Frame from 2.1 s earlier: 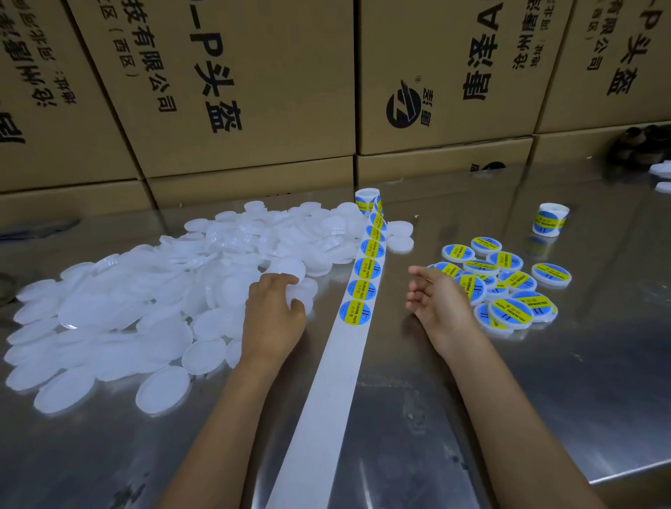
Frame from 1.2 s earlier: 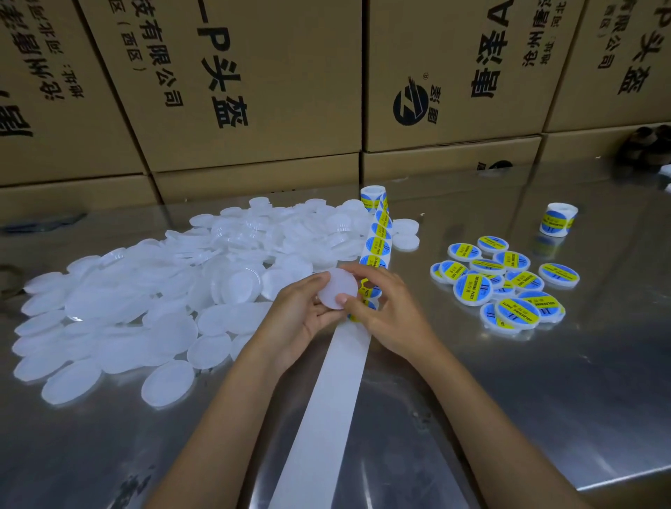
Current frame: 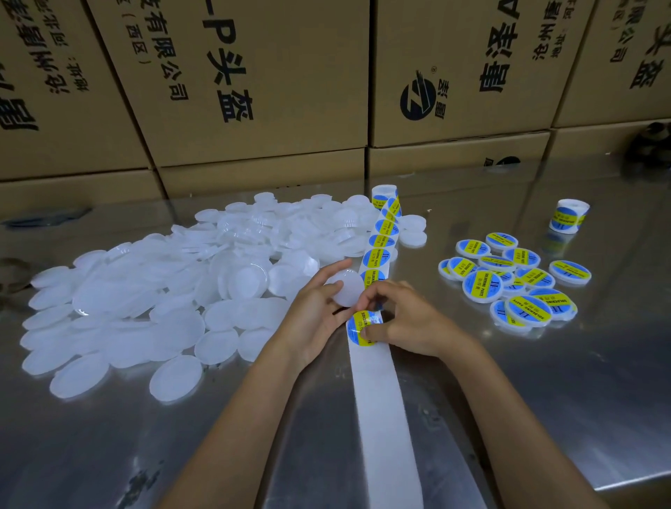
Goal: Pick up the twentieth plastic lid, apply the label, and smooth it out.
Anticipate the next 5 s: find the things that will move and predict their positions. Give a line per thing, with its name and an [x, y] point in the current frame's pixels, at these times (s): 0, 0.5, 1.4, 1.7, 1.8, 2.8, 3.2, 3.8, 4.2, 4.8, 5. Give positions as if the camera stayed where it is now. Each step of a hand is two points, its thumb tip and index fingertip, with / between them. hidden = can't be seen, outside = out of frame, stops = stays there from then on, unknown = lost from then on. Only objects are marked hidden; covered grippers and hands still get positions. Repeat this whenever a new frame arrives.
white plastic lid: [345, 288] [345, 287] [364, 283] [366, 283] [367, 283] [376, 282] [369, 280] [363, 268] [362, 274] [358, 292] [357, 284]
round blue and yellow label: [364, 327] [364, 303] [367, 282] [367, 282] [368, 282] [376, 282] [368, 280] [363, 268] [362, 274] [358, 292] [357, 284]
long label backing strip: [370, 357] [370, 342] stops
left hand: [340, 285]/[352, 263] [335, 280]/[349, 264] [350, 272]/[366, 258] [351, 273]/[367, 258] [352, 274]/[368, 258] [353, 268]/[379, 261] [361, 277]/[372, 260] [358, 280]/[353, 259] [361, 273]/[351, 261] [356, 276]/[355, 278] [346, 277]/[351, 274]
right hand: [361, 331]/[360, 312] [368, 298]/[373, 288] [365, 284]/[369, 266] [366, 284]/[370, 268] [365, 284]/[370, 268] [352, 273]/[372, 289] [389, 252]/[373, 296] [379, 266]/[386, 290] [358, 271]/[387, 296] [364, 278]/[371, 293] [372, 278]/[366, 284]

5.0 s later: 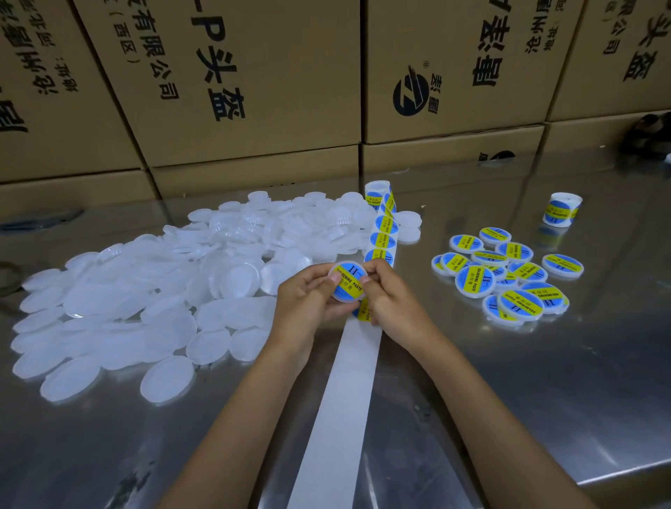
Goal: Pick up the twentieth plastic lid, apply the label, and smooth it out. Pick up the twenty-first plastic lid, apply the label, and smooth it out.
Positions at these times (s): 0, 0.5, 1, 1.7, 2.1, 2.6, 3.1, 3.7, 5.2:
white plastic lid: [348, 281] [342, 291] [341, 284] [347, 280] [343, 277] [429, 240] [495, 256] stops
white plastic lid: hidden hidden hidden hidden hidden hidden hidden [278, 282] [325, 272]
round blue and yellow label: [348, 281] [342, 291] [341, 284] [347, 280] [343, 277] [429, 240] [495, 255] stops
left hand: [337, 275]/[342, 271] [343, 267]/[340, 289] [330, 282]/[341, 263] [356, 295]/[350, 258] [329, 271]/[342, 256] [337, 269]/[337, 253] [333, 274]/[338, 260] [293, 284]/[277, 266] [318, 261]/[335, 250]
right hand: [364, 275]/[357, 281] [343, 275]/[355, 294] [356, 289]/[344, 280] [365, 269]/[362, 292] [358, 278]/[356, 282] [425, 259]/[415, 262] [460, 260]/[447, 259] [390, 264]/[397, 288] [357, 269]/[364, 246]

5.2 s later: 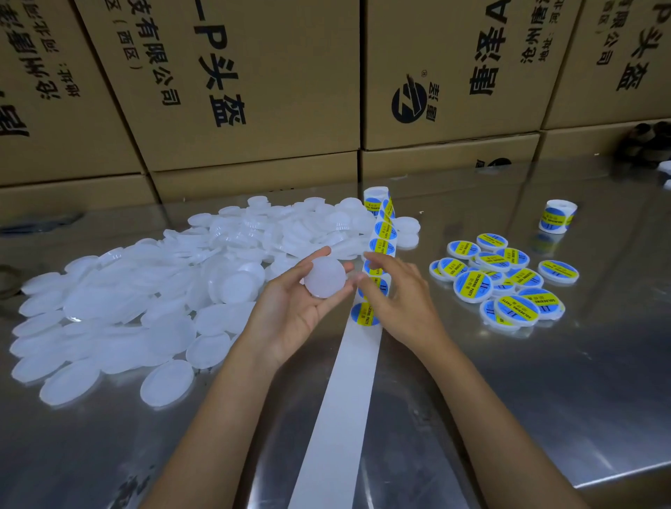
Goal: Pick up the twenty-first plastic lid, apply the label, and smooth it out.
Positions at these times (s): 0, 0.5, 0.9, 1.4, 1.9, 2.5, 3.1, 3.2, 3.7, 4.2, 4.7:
white plastic lid: [325, 277] [318, 282] [318, 282] [319, 283] [338, 287] [350, 288] [345, 286] stops
round blue and yellow label: [366, 314] [354, 324] [349, 327] [346, 322] [359, 281] [354, 287] [347, 285] stops
long label backing strip: [360, 342] [357, 354] [360, 358] [343, 351] [359, 345] stops
left hand: [318, 266]/[335, 255] [310, 268]/[329, 263] [308, 269]/[328, 262] [309, 271]/[328, 264] [330, 276]/[346, 267] [341, 275]/[357, 261] [339, 273]/[355, 259] [339, 272]/[355, 260] [336, 265]/[350, 249] [356, 288]/[341, 263] [338, 270]/[331, 269]
right hand: [356, 274]/[363, 251] [353, 328]/[353, 300] [353, 333]/[348, 308] [349, 320]/[350, 313] [352, 288]/[362, 275] [346, 292]/[360, 280] [340, 289]/[362, 267] [333, 289]/[361, 263] [338, 280]/[373, 308] [372, 268]/[375, 296] [359, 272]/[374, 297]

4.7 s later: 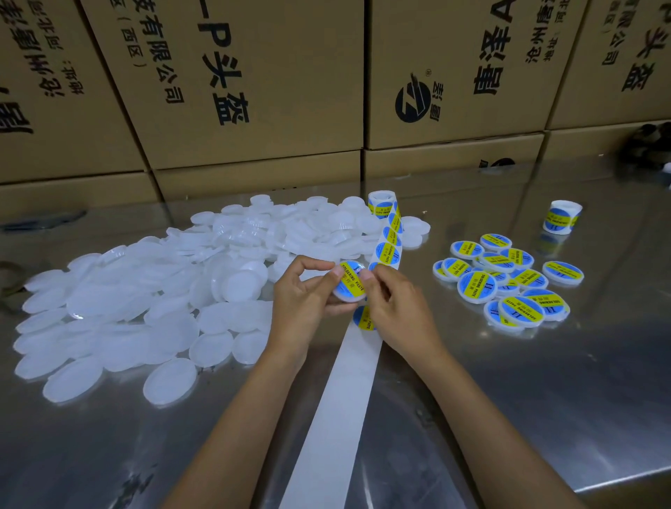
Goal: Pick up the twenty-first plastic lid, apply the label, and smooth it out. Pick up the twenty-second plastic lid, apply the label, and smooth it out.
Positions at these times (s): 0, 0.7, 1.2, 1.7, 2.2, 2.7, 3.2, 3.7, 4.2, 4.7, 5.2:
white plastic lid: [349, 280] [345, 283] [349, 288] [341, 292] [398, 256] [503, 282] stops
white plastic lid: hidden hidden hidden hidden [299, 297] [299, 297] [301, 294] [297, 275] [327, 277] [335, 287] [334, 287]
round blue and yellow label: [349, 280] [345, 283] [349, 288] [341, 292] [398, 256] [503, 281] stops
round blue and yellow label: [366, 318] [366, 318] [366, 318] [366, 318] [366, 318] [366, 318] [366, 318] [368, 318] [344, 338] [345, 334] [344, 328]
long label backing strip: [361, 346] [361, 346] [361, 346] [361, 346] [361, 346] [361, 346] [361, 346] [360, 345] [345, 364] [346, 363] [359, 358]
left hand: [341, 270]/[334, 268] [327, 260]/[338, 264] [348, 270]/[338, 270] [324, 261]/[328, 286] [374, 303]/[358, 260] [349, 298]/[359, 280] [316, 297]/[307, 278] [297, 270]/[301, 265] [319, 275]/[325, 272] [327, 286]/[336, 279] [327, 288]/[336, 279]
right hand: [363, 271]/[377, 297] [347, 275]/[377, 311] [360, 276]/[364, 304] [341, 287]/[361, 324] [401, 260]/[388, 286] [465, 267]/[451, 262] [388, 285]/[383, 274] [356, 311]/[363, 288] [344, 336]/[343, 310] [350, 333]/[344, 313] [353, 326]/[342, 314]

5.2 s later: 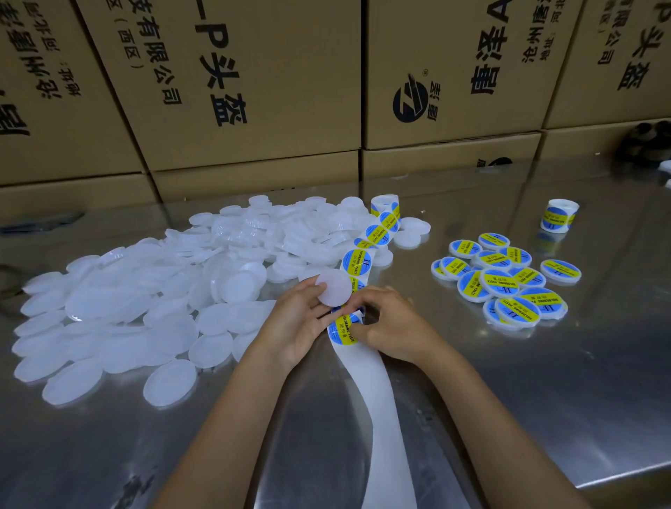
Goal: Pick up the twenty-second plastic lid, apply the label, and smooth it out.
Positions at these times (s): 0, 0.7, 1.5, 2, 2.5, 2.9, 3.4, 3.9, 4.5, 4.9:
white plastic lid: [333, 288] [333, 288] [358, 283] [360, 284] [359, 280] [355, 277] [356, 265] [365, 277] [361, 280] [356, 285]
round blue and yellow label: [344, 329] [343, 318] [363, 283] [363, 284] [360, 280] [356, 276] [356, 265] [366, 277] [362, 280] [357, 285]
long label backing strip: [359, 358] [341, 352] [365, 349] stops
left hand: [326, 288]/[335, 279] [322, 279]/[337, 280] [344, 278]/[364, 275] [344, 280]/[363, 275] [344, 276]/[367, 273] [341, 270]/[359, 268] [342, 272]/[359, 261] [350, 280]/[360, 270] [351, 267]/[361, 259] [355, 267]/[357, 271]
right hand: [353, 326]/[341, 314] [349, 314]/[352, 309] [353, 286]/[370, 275] [352, 286]/[371, 278] [364, 269]/[368, 281] [360, 265]/[364, 283] [357, 272]/[377, 295] [383, 262]/[390, 294] [365, 265]/[388, 296] [368, 267]/[369, 298]

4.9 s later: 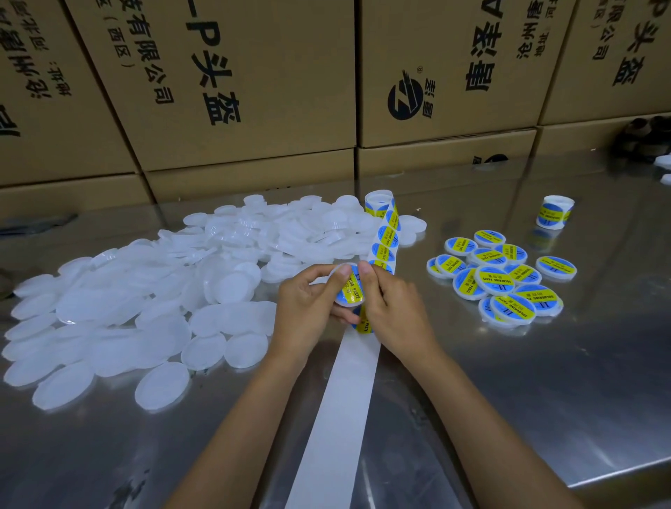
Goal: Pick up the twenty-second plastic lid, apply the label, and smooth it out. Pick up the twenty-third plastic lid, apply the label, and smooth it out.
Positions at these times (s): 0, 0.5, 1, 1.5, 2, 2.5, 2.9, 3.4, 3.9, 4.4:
white plastic lid: [349, 284] [352, 276] [347, 273] [343, 273] [347, 281] [339, 286] [336, 284] [463, 252] [503, 279] [503, 279]
round blue and yellow label: [349, 284] [352, 276] [347, 273] [343, 273] [347, 281] [339, 286] [336, 284] [463, 252] [503, 278] [503, 278]
left hand: [349, 266]/[351, 269] [341, 278]/[347, 263] [338, 264]/[344, 258] [334, 266]/[336, 264] [351, 273]/[342, 266] [337, 263]/[331, 289] [342, 269]/[339, 273] [302, 268]/[311, 265] [288, 276]/[293, 260] [322, 288]/[331, 293]
right hand: [361, 265]/[363, 297] [357, 269]/[377, 299] [353, 272]/[369, 297] [339, 274]/[364, 304] [358, 269]/[359, 303] [351, 275]/[351, 306] [354, 271]/[356, 304] [453, 262]/[436, 261] [420, 265]/[408, 262] [366, 288]/[356, 272]

